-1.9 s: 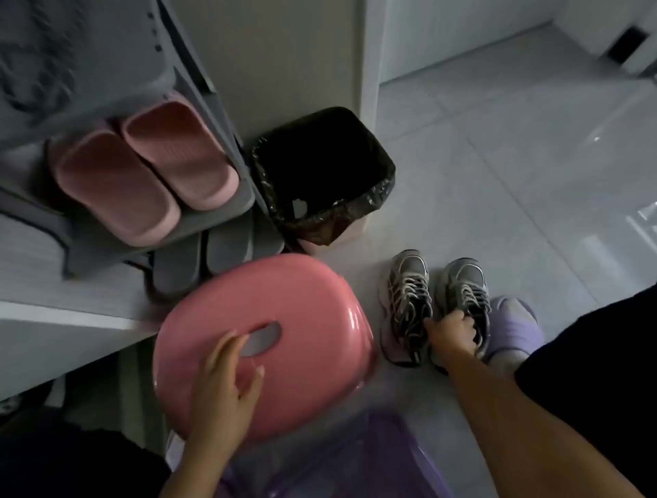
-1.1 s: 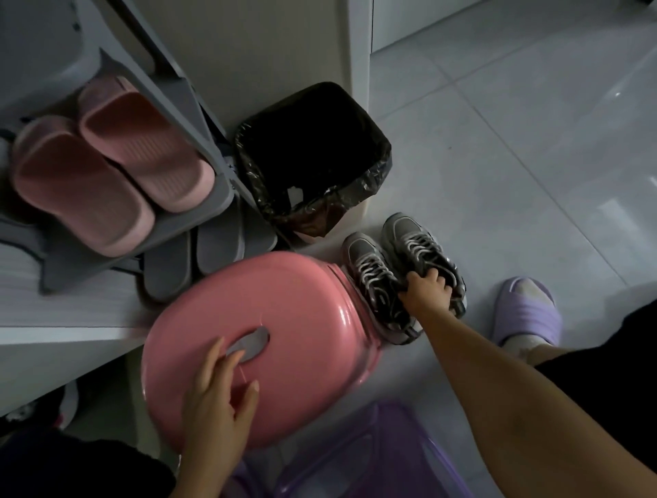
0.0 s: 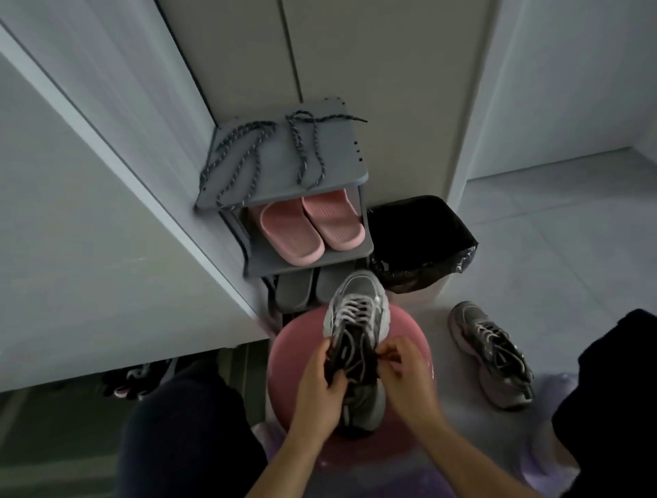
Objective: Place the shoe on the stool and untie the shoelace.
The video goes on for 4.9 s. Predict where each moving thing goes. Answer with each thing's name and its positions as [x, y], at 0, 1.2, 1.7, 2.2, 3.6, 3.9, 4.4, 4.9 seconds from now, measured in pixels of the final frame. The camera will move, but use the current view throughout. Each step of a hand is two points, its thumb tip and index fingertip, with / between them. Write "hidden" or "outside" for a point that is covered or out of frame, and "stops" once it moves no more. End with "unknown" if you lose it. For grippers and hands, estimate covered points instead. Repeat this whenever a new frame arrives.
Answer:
gray and white sneaker: [356, 349] [324, 359] [322, 361] [329, 361] [344, 358] stops
white shoelace: [355, 313] [318, 320] [318, 320] [324, 319] [335, 315] [335, 312] [328, 314] [329, 313]
left hand: [339, 367]/[329, 333] [310, 353]/[299, 339] [307, 328]/[306, 331] [314, 327]/[314, 326] [310, 325]/[310, 344] [315, 322]/[307, 338] [327, 328]/[317, 335] [324, 331]/[320, 336]
right hand: [380, 364]/[373, 355] [330, 349]/[338, 334] [332, 325]/[336, 331] [337, 327]/[343, 338] [357, 319]/[356, 328] [359, 310]/[355, 314] [363, 314]/[358, 320] [356, 325]/[357, 328]

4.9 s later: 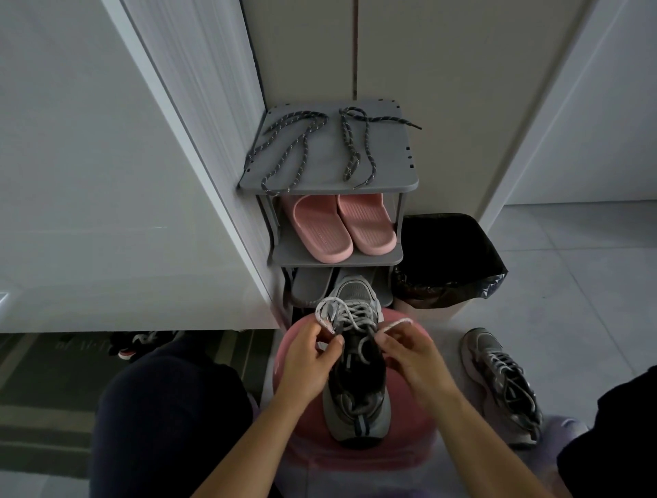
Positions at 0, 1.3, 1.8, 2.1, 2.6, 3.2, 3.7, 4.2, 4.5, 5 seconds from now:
gray and white sneaker: [356, 362] [364, 368] [366, 370] [365, 372] [367, 375] [364, 372] [366, 374] [372, 371] stops
white shoelace: [349, 316] [347, 323] [350, 315] [360, 326] [361, 327] [360, 329] [367, 332] [372, 327] stops
left hand: [342, 334]/[339, 338] [291, 292]/[301, 304] [292, 300]/[304, 315] [331, 324]/[313, 313] [370, 351]/[365, 355] [341, 321]/[338, 320] [355, 328]/[352, 342] [355, 333]/[357, 345] [362, 327]/[363, 340] [358, 326]/[359, 342]
right hand: [376, 334]/[377, 337] [388, 364]/[391, 329] [392, 367]/[394, 345] [373, 359]/[389, 357] [378, 333]/[384, 339] [382, 330]/[396, 339] [382, 329]/[390, 340] [395, 330]/[395, 343] [389, 325]/[391, 336] [393, 331]/[387, 335]

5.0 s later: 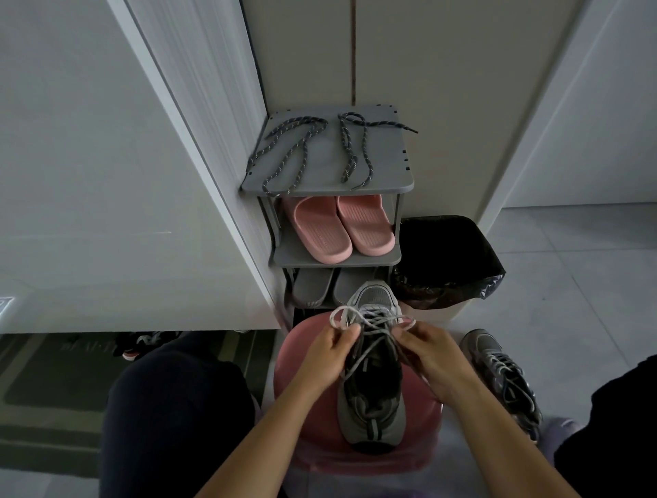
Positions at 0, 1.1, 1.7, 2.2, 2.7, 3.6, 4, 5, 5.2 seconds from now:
white shoelace: [370, 321] [372, 325] [367, 325] [363, 328] [361, 326] [357, 327] [349, 324] [369, 319] [365, 324]
left hand: [357, 324]/[358, 340] [351, 320]/[353, 330] [357, 316]/[359, 327] [363, 315]/[356, 343] [319, 325]/[324, 331] [329, 334]/[339, 336] [281, 322]/[277, 329] [357, 321]/[358, 322] [347, 327]/[347, 325]
right hand: [391, 329]/[385, 333] [404, 321]/[401, 330] [395, 323]/[389, 329] [388, 322]/[385, 334] [424, 321]/[415, 321] [380, 321]/[389, 337] [387, 331]/[389, 338] [391, 326]/[390, 335] [388, 327]/[396, 332]

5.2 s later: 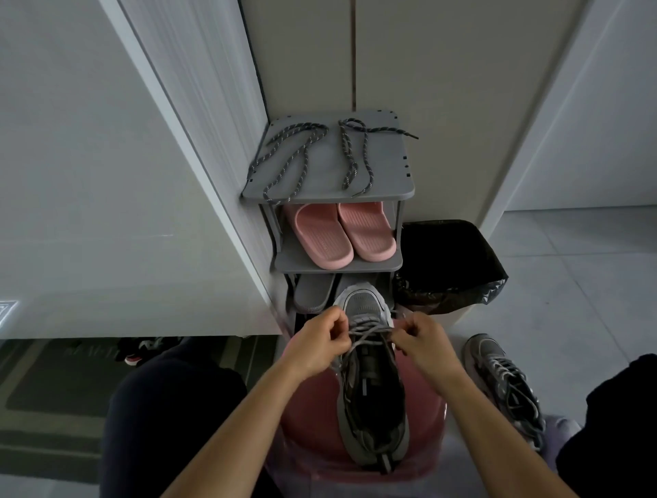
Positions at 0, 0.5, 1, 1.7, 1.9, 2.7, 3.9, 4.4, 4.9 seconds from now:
left hand: [349, 334]/[348, 332] [366, 338]/[364, 342] [351, 340]/[348, 339] [360, 337]/[360, 350] [339, 322]/[336, 337] [339, 326]/[341, 345] [364, 335]/[363, 346] [359, 341]/[362, 353] [359, 344]/[356, 351]
right hand: [390, 334]/[398, 339] [390, 340]/[393, 349] [395, 336]/[403, 345] [394, 339]/[394, 343] [423, 321]/[416, 329] [420, 336]/[416, 337] [392, 344]/[392, 349] [387, 341]/[385, 342] [388, 340]/[385, 345]

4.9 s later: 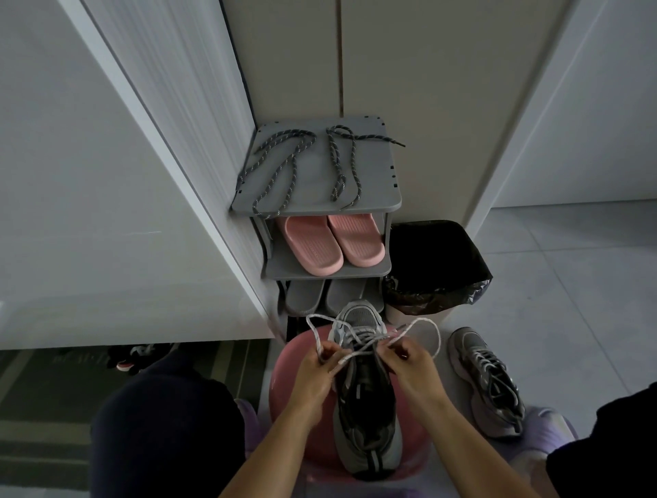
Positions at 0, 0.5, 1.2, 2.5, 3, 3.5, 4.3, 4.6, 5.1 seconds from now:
left hand: [350, 350]/[347, 357] [350, 349]/[344, 353] [351, 351]/[351, 345] [327, 323]/[321, 336] [344, 345]/[345, 346] [347, 344]/[345, 343] [345, 341]/[346, 348] [343, 337]/[340, 344] [349, 340]/[348, 348]
right hand: [378, 345]/[374, 350] [379, 344]/[379, 350] [379, 345]/[374, 348] [364, 371]/[380, 373] [370, 339]/[370, 343] [371, 346]/[375, 353] [382, 346]/[383, 352] [377, 344]/[381, 345] [379, 344]/[376, 344]

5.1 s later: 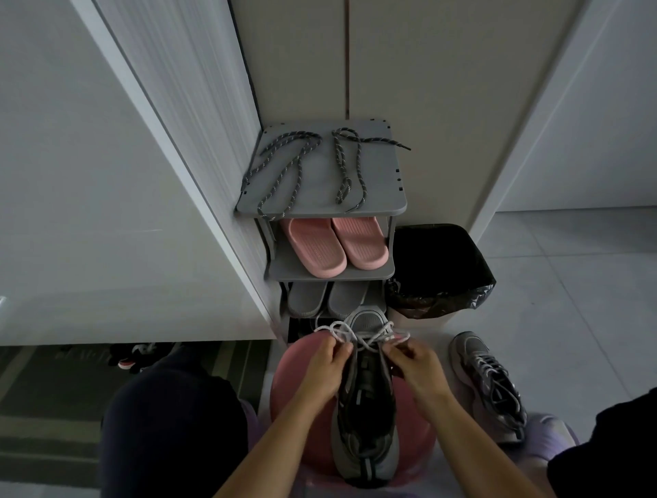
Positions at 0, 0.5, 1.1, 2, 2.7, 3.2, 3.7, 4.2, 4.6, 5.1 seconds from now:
left hand: [351, 343]/[350, 351] [358, 332]/[351, 343] [345, 335]/[344, 346] [332, 331]/[334, 342] [298, 332]/[304, 339] [319, 332]/[332, 339] [354, 333]/[351, 354] [322, 340]/[327, 351] [341, 326]/[346, 319] [341, 336]/[341, 333]
right hand: [381, 347]/[378, 348] [384, 345]/[382, 348] [399, 340]/[394, 346] [398, 339]/[393, 347] [421, 337]/[415, 343] [408, 347]/[400, 350] [386, 342]/[383, 351] [410, 340]/[403, 344] [381, 343]/[379, 335] [376, 338]/[378, 338]

